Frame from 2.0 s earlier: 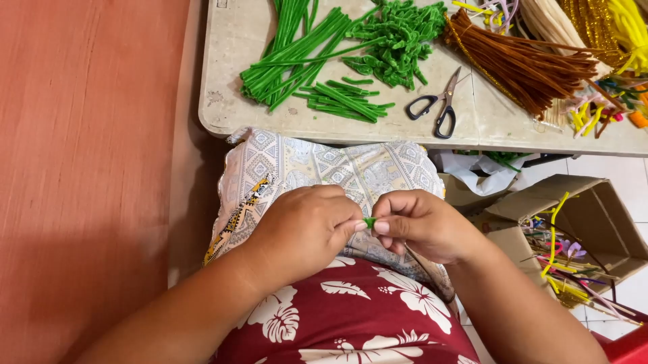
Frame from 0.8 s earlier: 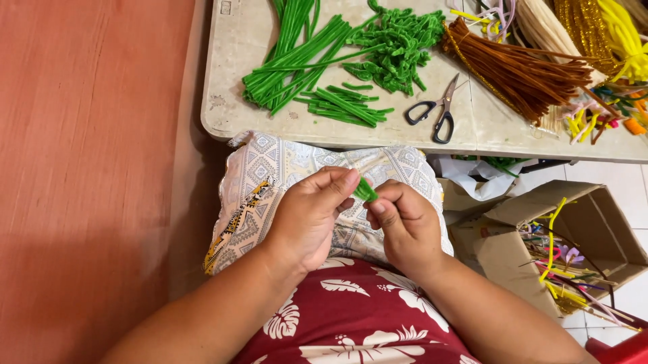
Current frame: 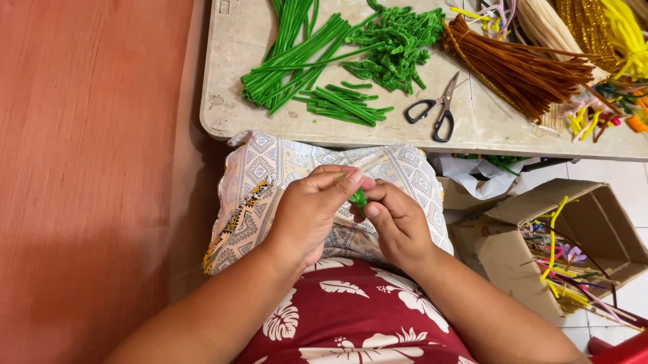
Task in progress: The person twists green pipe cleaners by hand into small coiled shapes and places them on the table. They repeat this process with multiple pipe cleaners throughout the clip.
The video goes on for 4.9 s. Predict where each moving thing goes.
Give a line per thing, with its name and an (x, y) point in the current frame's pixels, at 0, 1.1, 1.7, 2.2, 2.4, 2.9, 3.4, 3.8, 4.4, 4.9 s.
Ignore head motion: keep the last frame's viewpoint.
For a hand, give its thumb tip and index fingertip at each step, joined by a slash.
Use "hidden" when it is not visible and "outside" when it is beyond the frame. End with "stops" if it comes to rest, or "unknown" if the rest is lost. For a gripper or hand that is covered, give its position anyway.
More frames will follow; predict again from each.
green pipe cleaner leaf: (357, 197) (358, 180) (346, 187) (342, 183) (362, 127) hidden hidden hidden hidden hidden
short green pipe cleaner: (356, 85) (356, 85) (356, 85) (356, 85) (356, 85) (356, 85) (352, 79) (355, 73) (365, 74) (368, 69)
left hand: (359, 169)/(368, 174) (350, 166)/(366, 165) (359, 197)/(352, 203) (358, 198)/(351, 196) (358, 202)/(329, 151) (337, 222)/(329, 182) (320, 222)/(314, 186) (331, 217)/(328, 187) (330, 214)/(330, 189) (326, 214)/(328, 191)
right hand: (364, 203)/(352, 210) (366, 203)/(359, 204) (356, 219)/(355, 220) (355, 207)/(356, 210) (369, 146)/(367, 157) (363, 106)/(354, 93) (363, 102)/(357, 102) (375, 95)/(371, 95) (374, 100)/(378, 96) (379, 101)/(374, 60)

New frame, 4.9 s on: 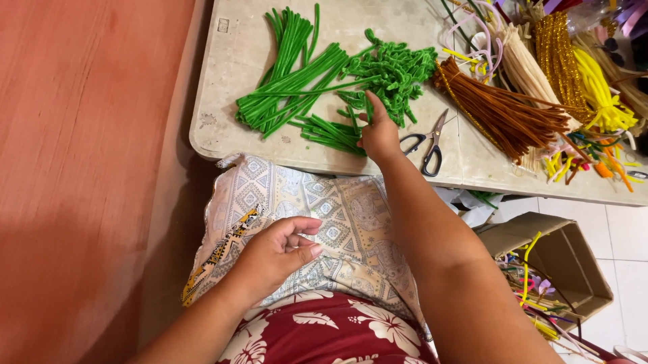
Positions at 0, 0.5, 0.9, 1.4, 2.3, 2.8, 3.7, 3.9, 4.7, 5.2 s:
long green pipe cleaner: hidden hidden (378, 90) (294, 208) (341, 230) (342, 239) (338, 239) (338, 239) (339, 237) (346, 244)
short green pipe cleaner: (369, 110) (363, 139) (356, 173) (343, 244) (388, 282) (368, 296) (371, 299) (365, 290) (365, 289) (374, 294)
left hand: (319, 251)/(321, 226) (316, 249)/(315, 222) (309, 232)/(310, 210) (316, 226)/(319, 205) (336, 242)/(334, 232) (340, 249)/(337, 235) (332, 243)/(335, 235) (331, 243)/(335, 232) (334, 239)/(335, 239) (339, 246)/(340, 246)
right hand: (373, 132)/(371, 92) (361, 144)/(363, 144) (382, 124)/(384, 124) (317, 228)/(320, 226) (352, 240)/(355, 220) (344, 248)/(343, 244) (371, 232)/(348, 244) (344, 253)/(344, 246) (353, 249)/(354, 246) (346, 240)/(352, 239)

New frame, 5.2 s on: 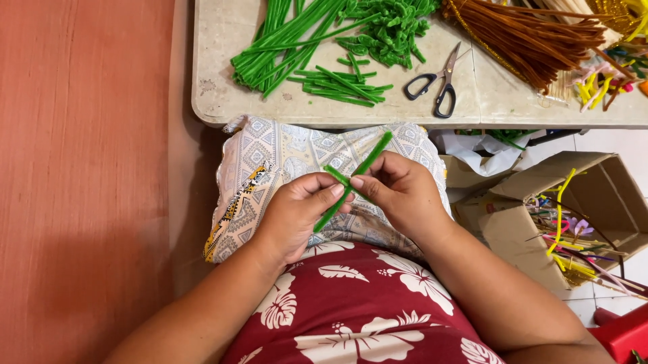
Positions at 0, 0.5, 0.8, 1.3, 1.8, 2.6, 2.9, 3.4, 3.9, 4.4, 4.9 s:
long green pipe cleaner: (350, 185) (342, 179) (342, 179) (336, 178) (348, 189) (347, 193) (348, 191) (343, 188) (341, 192) (353, 199) (349, 189)
short green pipe cleaner: (346, 182) (340, 180) (339, 179) (336, 180) (344, 187) (349, 197) (358, 200) (354, 195) (360, 197) (366, 192) (368, 187)
left hand: (343, 188)/(345, 188) (338, 185)/(336, 183) (339, 182)/(337, 184) (332, 182)/(333, 183) (345, 192)/(343, 192) (341, 204)/(344, 203) (347, 201)/(353, 190) (340, 193)/(349, 181) (341, 194)/(344, 186) (349, 196)/(351, 192) (352, 200)/(343, 183)
right hand: (349, 180)/(356, 179) (358, 177)/(355, 180) (354, 192)/(355, 191) (368, 181)/(356, 177) (353, 200)/(346, 197) (347, 194)/(346, 188) (350, 195)/(350, 195) (350, 198)/(350, 199) (366, 208)/(361, 187) (361, 200)/(361, 192) (355, 190)/(353, 186)

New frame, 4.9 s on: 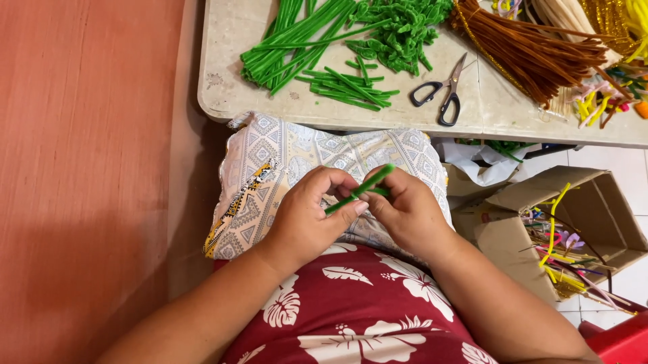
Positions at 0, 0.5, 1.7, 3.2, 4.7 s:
short green pipe cleaner: (377, 191) (371, 196) (379, 197) (380, 186) (362, 188)
left hand: (362, 203)/(354, 186) (353, 195)/(351, 192) (358, 194)/(355, 213) (348, 183)/(346, 190) (353, 188)/(354, 193)

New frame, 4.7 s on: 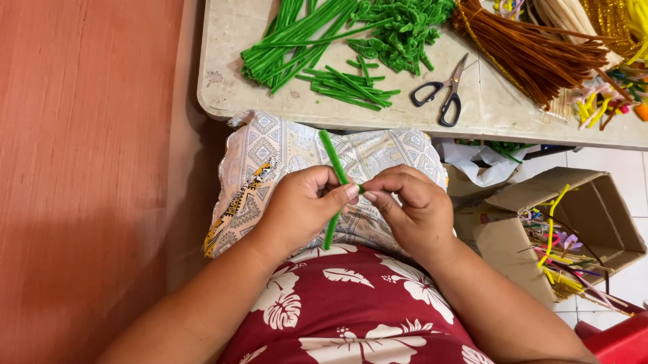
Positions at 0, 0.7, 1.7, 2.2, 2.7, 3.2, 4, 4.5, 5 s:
long green pipe cleaner: (347, 188) (359, 192) (363, 184) (360, 193) (357, 188) (357, 183) (359, 199) (365, 189) (366, 192)
left hand: (353, 189)/(354, 194) (346, 193)/(347, 191) (341, 182)/(347, 174) (356, 195)/(354, 182) (349, 186)/(349, 177) (348, 180)/(346, 173) (353, 202)/(354, 205) (349, 199)/(349, 202) (349, 205)/(350, 210)
right hand: (365, 190)/(366, 187) (370, 183)/(371, 185) (367, 190)/(364, 188) (353, 198)/(351, 194) (357, 193)/(356, 185) (368, 181)/(367, 175) (362, 194)/(359, 191) (371, 186)/(369, 172) (367, 192)/(361, 186)

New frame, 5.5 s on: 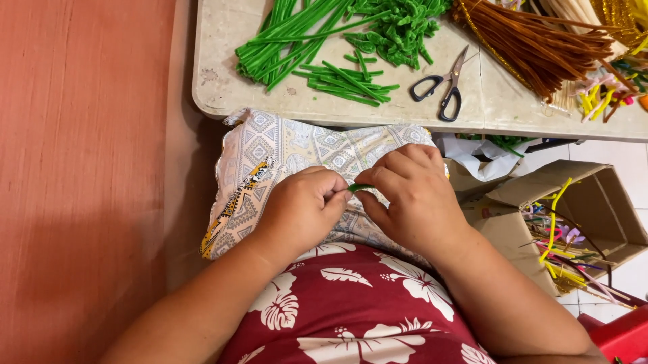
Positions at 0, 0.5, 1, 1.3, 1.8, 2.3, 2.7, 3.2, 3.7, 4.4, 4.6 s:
long green pipe cleaner: (356, 188) (361, 181) (356, 166) (365, 172) (369, 194) (367, 175) (370, 181) (372, 209) (373, 201) (377, 191) (375, 187)
short green pipe cleaner: (353, 188) (357, 184) (351, 169) (361, 175) (365, 194) (360, 173) (366, 185) (368, 207) (371, 200) (373, 189) (374, 187)
left hand: (344, 193)/(341, 199) (348, 187)/(351, 191) (339, 174)/(343, 169) (347, 187)/(352, 181) (354, 197)/(359, 200) (350, 178)/(349, 174) (354, 185)/(356, 184) (358, 204)/(361, 213) (360, 200)/(352, 208) (361, 197)/(361, 193) (368, 203)/(366, 199)
right hand: (362, 188)/(361, 182) (368, 187)/(368, 187) (384, 171)/(378, 169) (363, 182)/(360, 178) (370, 191)/(365, 188) (391, 179)/(370, 170) (377, 190)/(374, 183) (377, 207)/(371, 203) (376, 209)/(376, 196) (394, 187)/(384, 194) (384, 196)/(382, 194)

